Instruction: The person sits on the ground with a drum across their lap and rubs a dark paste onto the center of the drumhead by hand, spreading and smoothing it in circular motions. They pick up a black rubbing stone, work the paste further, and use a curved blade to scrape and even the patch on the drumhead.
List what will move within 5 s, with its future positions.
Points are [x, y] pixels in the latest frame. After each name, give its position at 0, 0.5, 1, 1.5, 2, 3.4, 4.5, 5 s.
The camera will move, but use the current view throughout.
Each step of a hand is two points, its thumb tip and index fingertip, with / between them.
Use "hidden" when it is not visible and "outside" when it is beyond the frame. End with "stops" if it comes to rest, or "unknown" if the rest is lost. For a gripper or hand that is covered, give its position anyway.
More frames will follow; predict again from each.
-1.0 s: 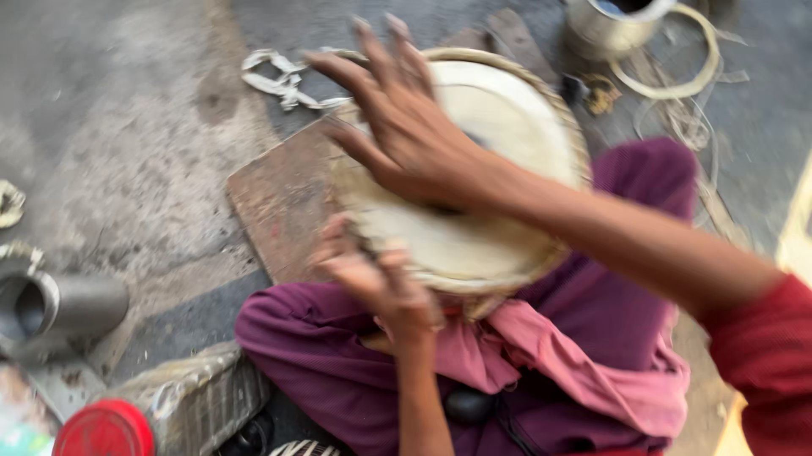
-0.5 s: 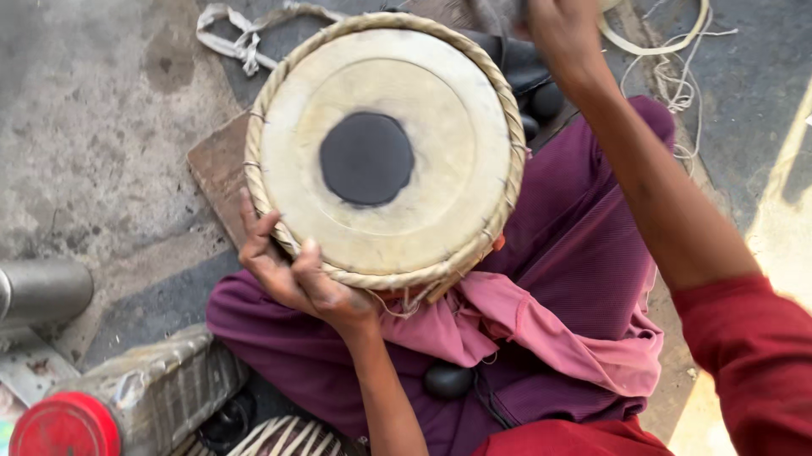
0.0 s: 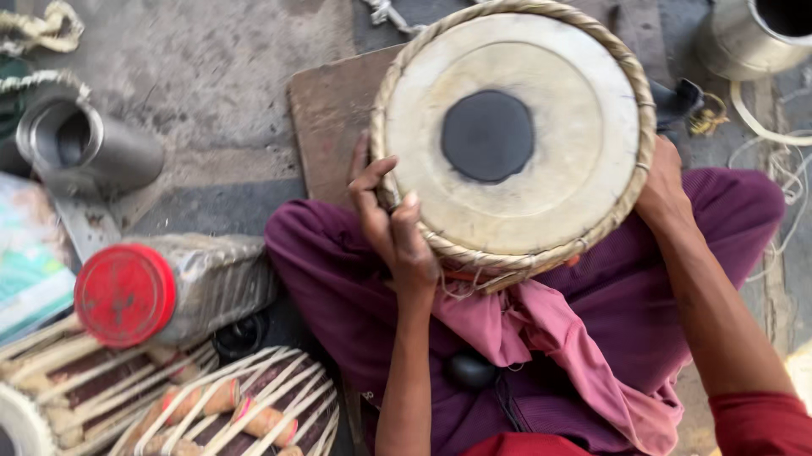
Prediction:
tabla drum with cream head and black patch: [511, 139] [506, 146] [510, 141] [510, 141] [510, 141] [548, 126] [545, 99] [559, 109]
black rubbing stone: [671, 148] [691, 148] [646, 195] [715, 272] [588, 120] [626, 34] [581, 122] outside
left hand: [411, 202]/[395, 161] [415, 197]/[398, 154] [640, 305]/[632, 233] [709, 315]/[666, 226] [603, 339]/[619, 293] [496, 158]/[513, 119] [504, 153]/[515, 120] [510, 155]/[521, 111]
right hand: [614, 139]/[617, 144] [739, 112]/[715, 115] [776, 212]/[773, 175] outside/[809, 181] outside/[604, 22] [646, 7]/outside [618, 21]/[595, 9] outside

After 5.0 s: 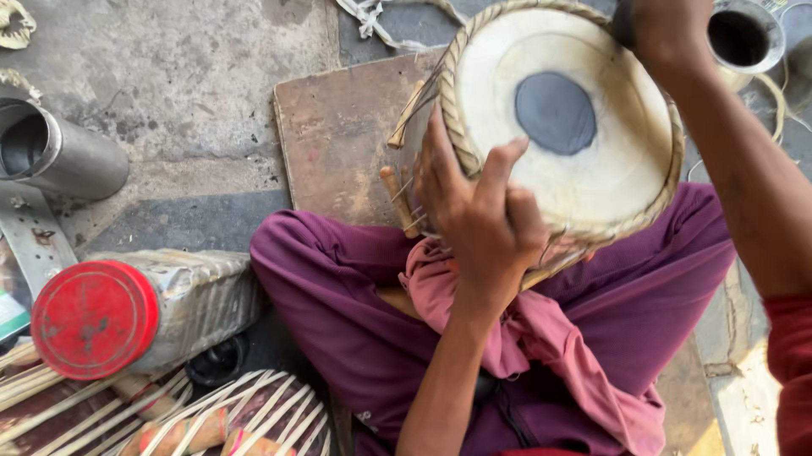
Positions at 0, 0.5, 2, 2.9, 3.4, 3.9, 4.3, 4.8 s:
black rubbing stone: [625, 23] [569, 119] [574, 21] hidden hidden hidden hidden hidden
smooth black oval stone: [483, 385] [483, 385] [483, 385] [483, 385] [477, 390] [473, 392] [590, 353] [631, 245]
left hand: [511, 170]/[519, 129] [514, 176]/[519, 135] [520, 170]/[471, 128] [502, 218]/[444, 189] [496, 328]/[474, 335] [489, 389]/[458, 371] [491, 299]/[545, 305] [704, 283]/[620, 212]
right hand: [618, 5]/outside [602, 30]/outside [552, 0]/[536, 2] unknown

